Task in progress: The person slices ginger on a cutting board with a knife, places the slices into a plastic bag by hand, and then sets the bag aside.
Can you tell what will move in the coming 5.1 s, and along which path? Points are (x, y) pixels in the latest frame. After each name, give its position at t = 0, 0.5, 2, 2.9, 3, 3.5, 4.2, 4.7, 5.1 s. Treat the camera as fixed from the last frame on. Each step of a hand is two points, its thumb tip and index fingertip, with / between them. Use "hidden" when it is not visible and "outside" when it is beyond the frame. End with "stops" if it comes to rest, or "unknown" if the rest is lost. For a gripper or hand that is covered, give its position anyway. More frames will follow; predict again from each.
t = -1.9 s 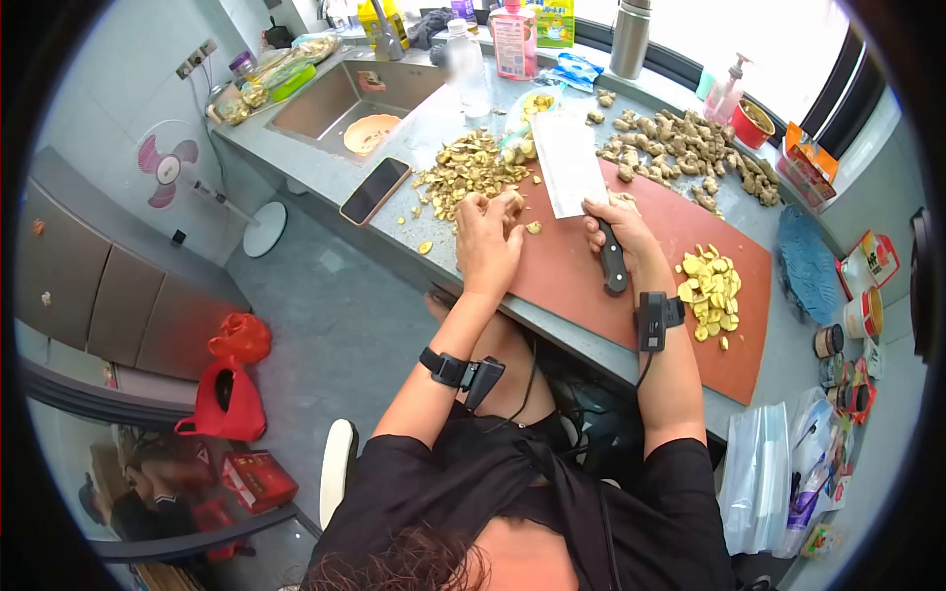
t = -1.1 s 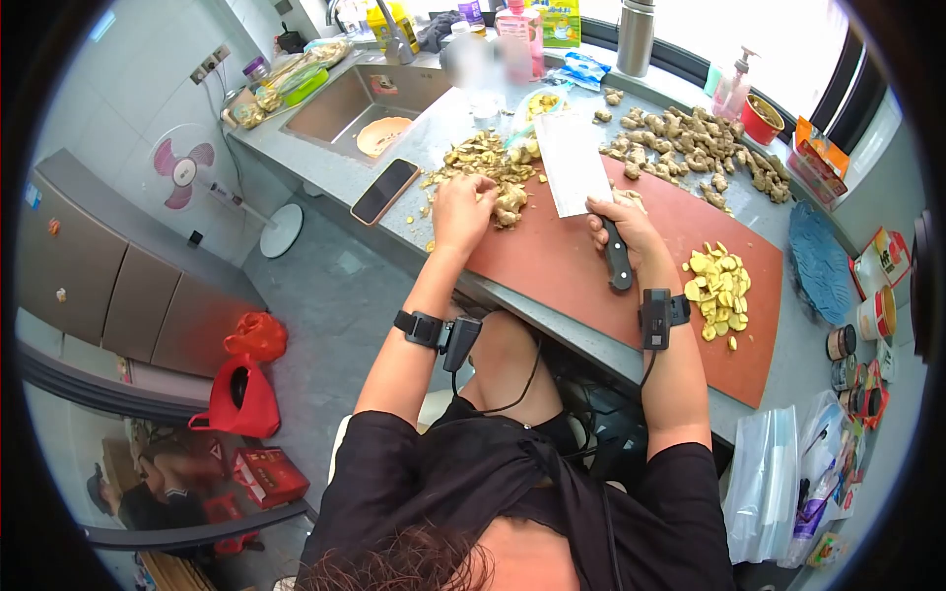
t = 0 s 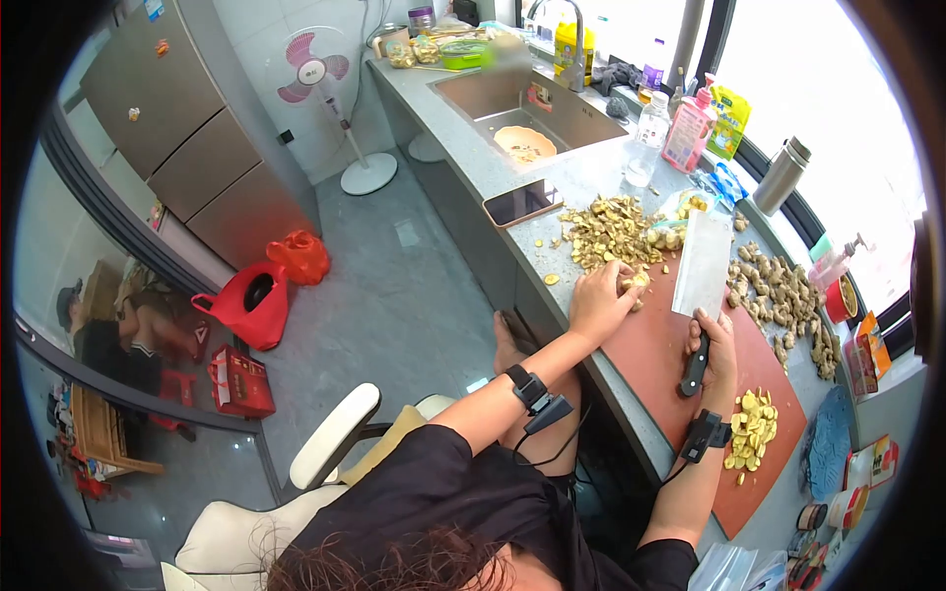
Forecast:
cleaver with black handle: (699, 281) (707, 265) (621, 278) (620, 277) (620, 278) (623, 276) (684, 259) (679, 260) (676, 268)
large knobby ginger root: (634, 284) (637, 285) hidden hidden hidden hidden (631, 269) (638, 303) (641, 306)
left hand: (641, 289)/(626, 275) (636, 291)/(626, 279) (625, 287)/(615, 278) (623, 282)/(616, 278) (621, 281)/(614, 278) (622, 279)/(613, 273) (628, 280)/(618, 268) (614, 291)/(623, 280) (640, 311)/(648, 279)
right hand: (700, 310)/(700, 313) (694, 307)/(701, 285) (657, 324)/(657, 297) (658, 318)/(656, 297) (659, 317)/(656, 297) (660, 317)/(657, 296) (693, 309)/(701, 289) (687, 310)/(696, 293) (685, 310)/(696, 292)

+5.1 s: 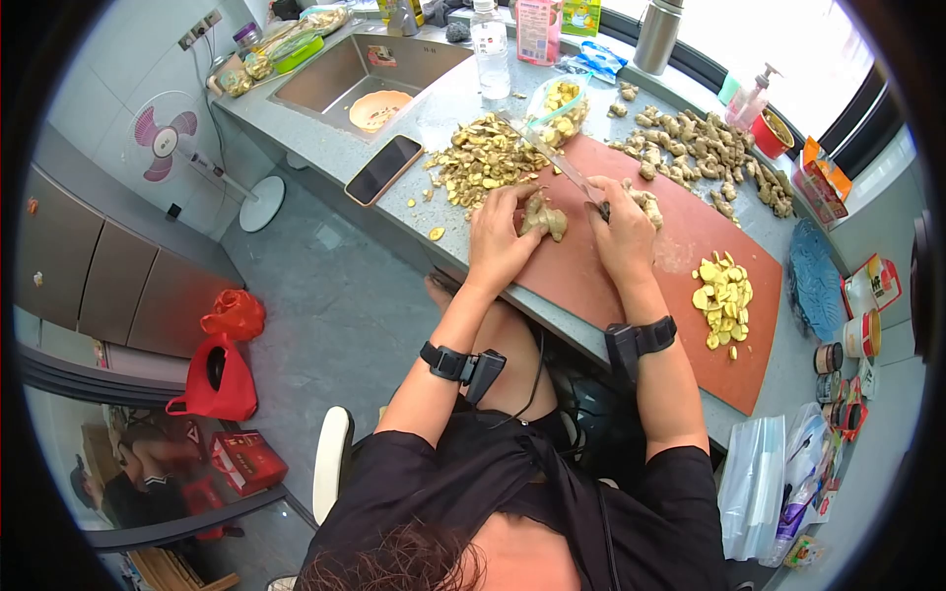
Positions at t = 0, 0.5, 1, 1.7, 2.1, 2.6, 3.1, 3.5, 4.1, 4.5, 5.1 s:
cleaver with black handle: (562, 165) (563, 169) (565, 156) (689, 253) (691, 292) (690, 301) (713, 329) (714, 330) (695, 291) (682, 284) (670, 278)
large knobby ginger root: (542, 219) (549, 224) (547, 223) (561, 229) (615, 266) (622, 269) (613, 272) (613, 272) (645, 291) stops
small bunch of ginger chunks: (646, 205) (646, 205) (646, 205) (646, 205) (646, 205) (646, 205) (637, 198) (601, 176) stops
left hand: (540, 226)/(534, 189) (547, 236)/(541, 194) (510, 232)/(511, 215) (555, 249)/(554, 213) (614, 298)/(610, 255) (619, 281)/(626, 247) (642, 232)/(661, 222) (616, 224)/(635, 199) (637, 318)/(645, 291) stops
right hand: (591, 205)/(595, 181) (591, 206)/(595, 182) (596, 204)/(600, 180) (693, 312)/(699, 278) (693, 359)/(705, 321) (694, 386)/(697, 364) (708, 408)/(709, 389) (708, 412)/(711, 390) (703, 381)/(709, 355) (695, 373)/(704, 348) (679, 369)/(695, 348)

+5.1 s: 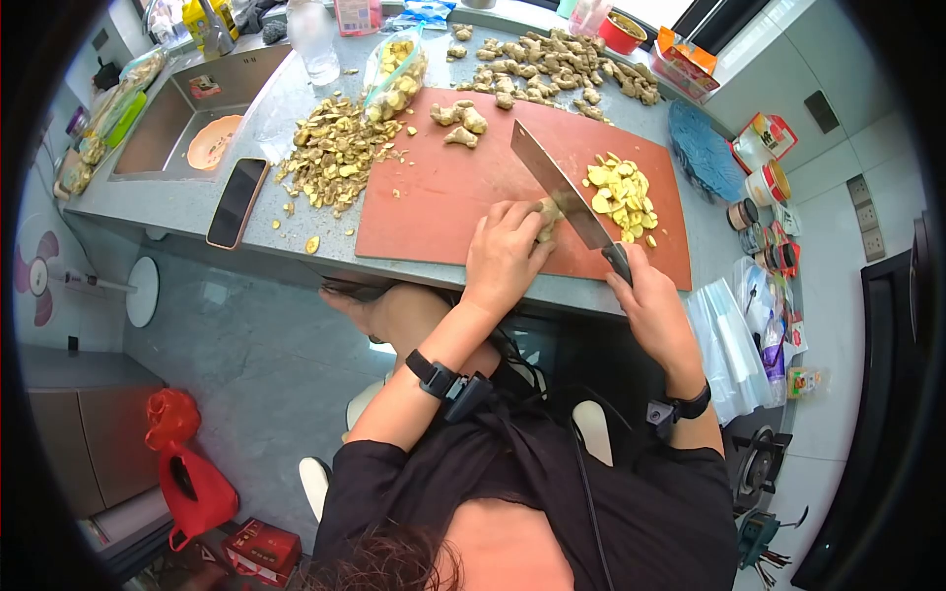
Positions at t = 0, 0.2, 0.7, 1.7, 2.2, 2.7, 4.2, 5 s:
cleaver with black handle: (566, 195) (555, 186) (574, 188) (574, 184) (567, 191) (544, 175) (569, 191) (560, 186)
right hand: (611, 278)/(618, 252) (596, 264)/(603, 240) (619, 271)/(620, 249) (619, 266)/(621, 246) (616, 273)/(621, 250) (592, 254)/(601, 237) (615, 270)/(612, 253) (605, 268)/(613, 258)

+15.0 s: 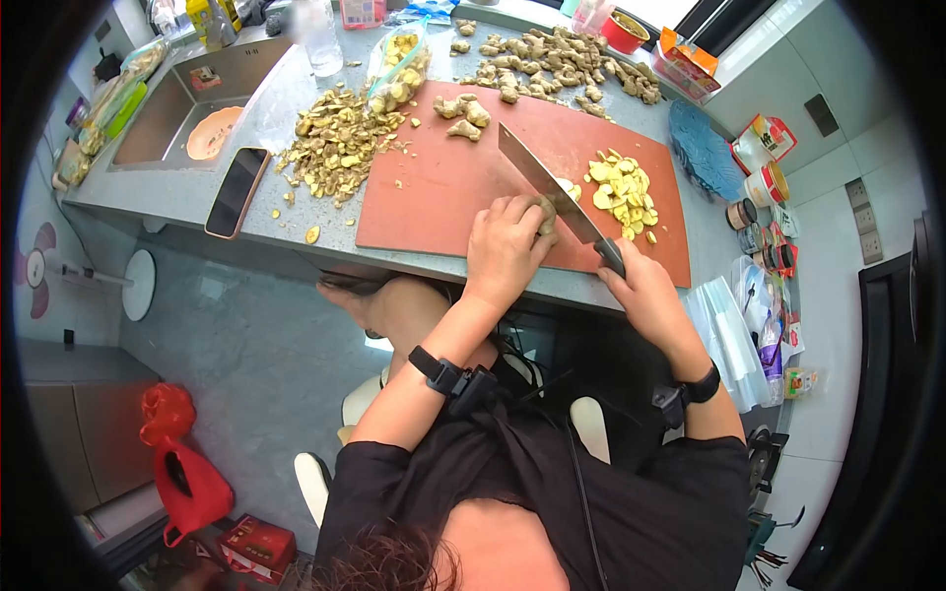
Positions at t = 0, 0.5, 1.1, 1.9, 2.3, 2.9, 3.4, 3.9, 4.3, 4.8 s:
cleaver with black handle: (556, 192) (538, 181) (568, 192) (566, 197) (551, 183) (540, 176) (563, 208) (560, 200) stops
right hand: (602, 272)/(613, 261) (586, 254)/(599, 248) (618, 277)/(620, 261) (616, 279)/(622, 267) (599, 262)/(609, 254) (589, 254)/(600, 246) (609, 283)/(621, 274) (606, 273)/(615, 264) (617, 282)/(623, 267) (617, 280)/(623, 271)

